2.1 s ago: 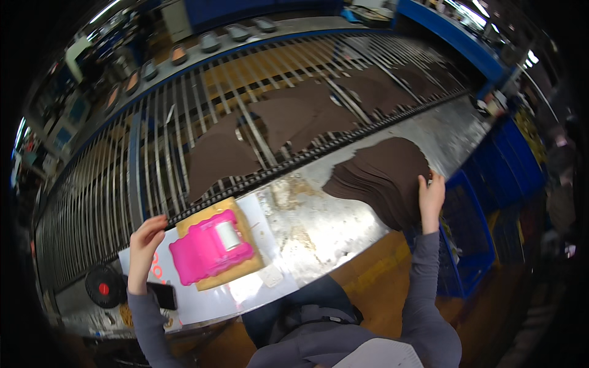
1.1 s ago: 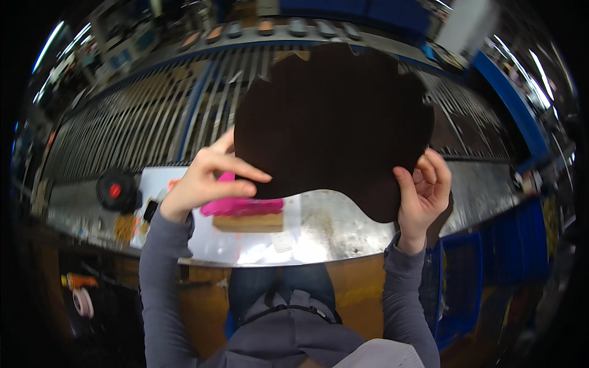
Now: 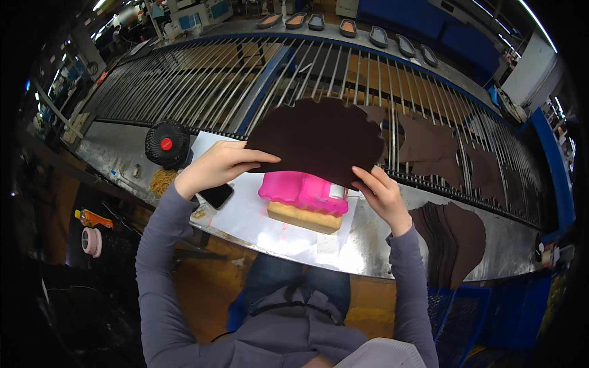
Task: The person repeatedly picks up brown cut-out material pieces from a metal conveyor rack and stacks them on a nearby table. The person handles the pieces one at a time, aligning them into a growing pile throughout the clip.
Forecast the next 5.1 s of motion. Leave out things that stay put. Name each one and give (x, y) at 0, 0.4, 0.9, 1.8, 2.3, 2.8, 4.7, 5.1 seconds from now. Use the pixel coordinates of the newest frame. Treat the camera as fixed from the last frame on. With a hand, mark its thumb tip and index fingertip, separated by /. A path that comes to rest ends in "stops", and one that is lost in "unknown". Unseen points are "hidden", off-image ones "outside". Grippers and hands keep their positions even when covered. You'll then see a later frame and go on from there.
brown scalloped cut-out piece: (318, 140) (377, 172) (430, 208) (358, 80) (379, 110) stops
brown scalloped cut-out piece: (465, 237) (465, 237) (465, 237) (465, 237) (465, 237) (460, 239) (302, 130) (352, 149)
left hand: (257, 168)/(275, 158) (302, 169)/(331, 170) (363, 188)/(392, 200) (292, 75)/(306, 70) (263, 178)/(269, 169) (301, 214)/(311, 208) (244, 164)/(255, 151) (288, 169)/(303, 161)
right hand: (356, 185)/(354, 167) (378, 205)/(384, 193) (433, 235)/(439, 225) (370, 106)/(370, 98) (385, 134)/(390, 130) (457, 268)/(468, 272) (342, 176)/(336, 159) (372, 189)/(371, 175)

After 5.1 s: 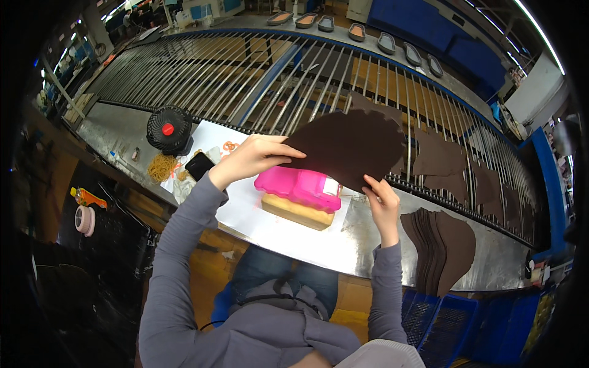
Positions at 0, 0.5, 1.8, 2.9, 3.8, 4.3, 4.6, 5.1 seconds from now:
brown scalloped cut-out piece: (348, 147) (404, 190) (371, 127) (384, 134) stops
brown scalloped cut-out piece: (456, 245) (456, 245) (456, 245) (457, 242) (305, 116) (300, 128) (331, 135) (384, 180)
left hand: (283, 162)/(299, 155) (345, 185)/(364, 185) (212, 171)/(215, 163) (242, 199)/(249, 189) (250, 162)/(262, 148) (236, 153)/(247, 143) (269, 157)/(281, 149) (328, 179)/(342, 176)
right hand: (365, 190)/(365, 176) (400, 227)/(404, 218) (381, 144)/(383, 142) (456, 266)/(463, 271) (353, 172)/(345, 156) (335, 173)/(326, 159) (354, 182)/(350, 169) (375, 214)/(378, 203)

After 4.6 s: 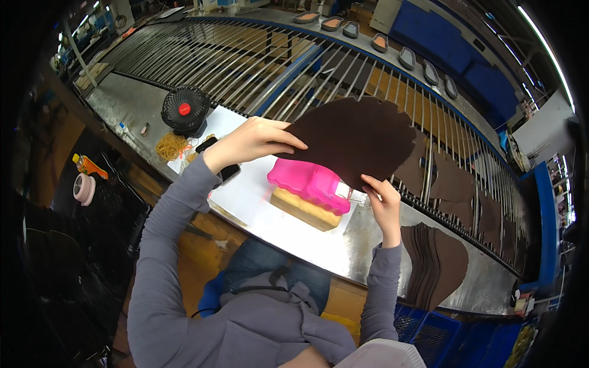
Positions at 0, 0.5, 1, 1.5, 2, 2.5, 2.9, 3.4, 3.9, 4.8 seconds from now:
brown scalloped cut-out piece: (353, 140) (392, 190) (428, 227) (384, 107) (345, 111) (341, 118) (353, 122) stops
brown scalloped cut-out piece: (449, 262) (449, 262) (449, 262) (449, 262) (449, 262) (449, 262) (450, 263) (445, 269) (435, 265) (398, 241)
left hand: (289, 152)/(302, 146) (341, 182)/(355, 181) (384, 197)/(401, 204) (364, 108)/(381, 107) (325, 111)/(330, 100) (313, 114)/(312, 106) (292, 145)/(304, 138) (320, 247)/(333, 241) (358, 284)/(372, 281) (368, 286)/(378, 285)
right hand: (364, 188)/(362, 175) (378, 222)/(382, 212) (437, 256)/(443, 246) (422, 111)/(407, 94) (437, 242)/(440, 231) (431, 301)/(438, 310) (436, 299)/(445, 300) (414, 306)/(421, 308) (403, 299)/(418, 293) (391, 279)/(393, 272)

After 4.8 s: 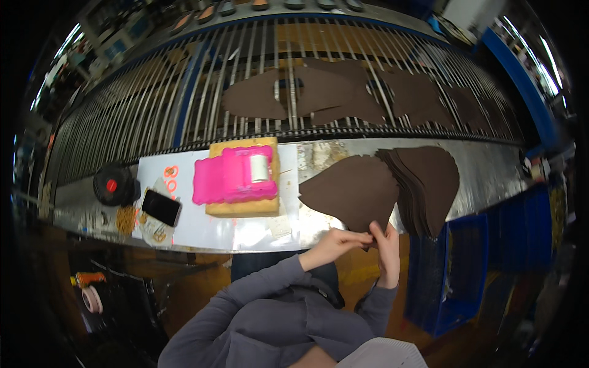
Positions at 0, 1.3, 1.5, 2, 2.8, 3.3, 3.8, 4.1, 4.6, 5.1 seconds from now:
brown scalloped cut-out piece: (352, 190) (192, 126) (198, 123) (279, 135) (329, 79) (266, 104) (280, 109) stops
brown scalloped cut-out piece: hidden (337, 195) (337, 195) (337, 195) (337, 195) (337, 195) (351, 191) (356, 192) (374, 202) (177, 136)
left hand: (357, 243)/(367, 237) (152, 182)/(152, 166) (161, 179)/(160, 165) (218, 164)/(227, 153) (272, 118)/(282, 102) (238, 123)/(241, 113) (251, 215)/(265, 197) (337, 196)/(333, 174) (333, 188)/(345, 176) (156, 187)/(158, 166)
right hand: (379, 223)/(379, 214) (260, 154)/(240, 148) (268, 155)/(250, 149) (315, 168)/(307, 159) (385, 126)/(382, 114) (297, 115)/(296, 110) (394, 211)/(406, 202) (374, 232)/(397, 222) (392, 213)/(404, 197) (262, 154)/(247, 145)

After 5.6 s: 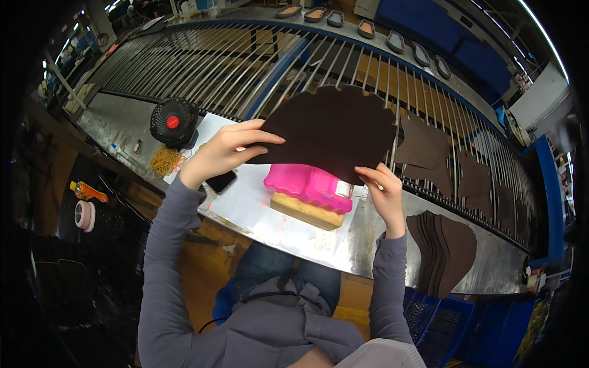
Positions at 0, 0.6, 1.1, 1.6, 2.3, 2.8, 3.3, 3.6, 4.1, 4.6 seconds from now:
brown scalloped cut-out piece: (331, 132) (398, 187) (445, 204) (383, 102) (382, 114) stops
brown scalloped cut-out piece: (459, 247) (459, 247) (459, 247) (459, 247) (459, 247) (453, 249) (452, 248) (458, 244) (437, 162) (314, 122)
left hand: (264, 154)/(279, 140) (334, 174)/(358, 177) (394, 178)/(417, 182) (374, 84)/(389, 80) (261, 189)/(271, 184) (315, 238)/(327, 236) (313, 250)/(324, 248) (317, 249)/(331, 247) (345, 182)/(365, 173) (237, 150)/(254, 138)
right hand: (364, 177)/(358, 167) (390, 214)/(390, 208) (446, 241)/(467, 228) (404, 118)/(402, 111) (385, 136)/(387, 132) (453, 275)/(463, 278) (445, 276)/(453, 281) (463, 276)/(469, 271) (471, 215)/(480, 201) (352, 168)/(343, 154)

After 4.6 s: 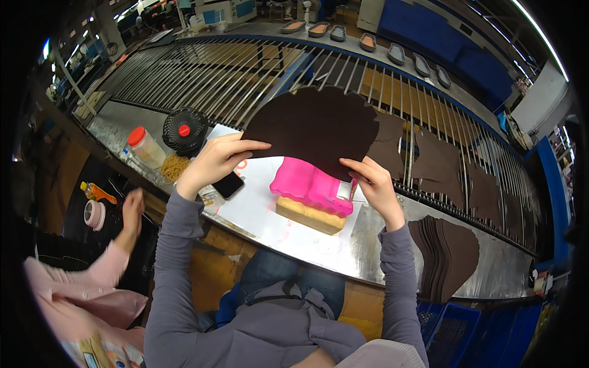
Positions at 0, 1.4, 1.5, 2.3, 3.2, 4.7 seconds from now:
brown scalloped cut-out piece: (315, 129) (431, 213) (429, 207) (375, 130) (387, 137) (387, 137)
brown scalloped cut-out piece: (461, 254) (461, 254) (461, 254) (461, 254) (455, 255) (321, 119)
left hand: (245, 156)/(261, 146) (388, 184)/(408, 194) (391, 176)/(412, 187) (237, 147)/(236, 132) (272, 176)/(280, 164) (251, 152)/(268, 141)
right hand: (352, 173)/(343, 159) (449, 246)/(452, 233) (453, 238)/(457, 224) (381, 144)/(386, 137) (451, 278)/(458, 287) (352, 176)/(343, 157)

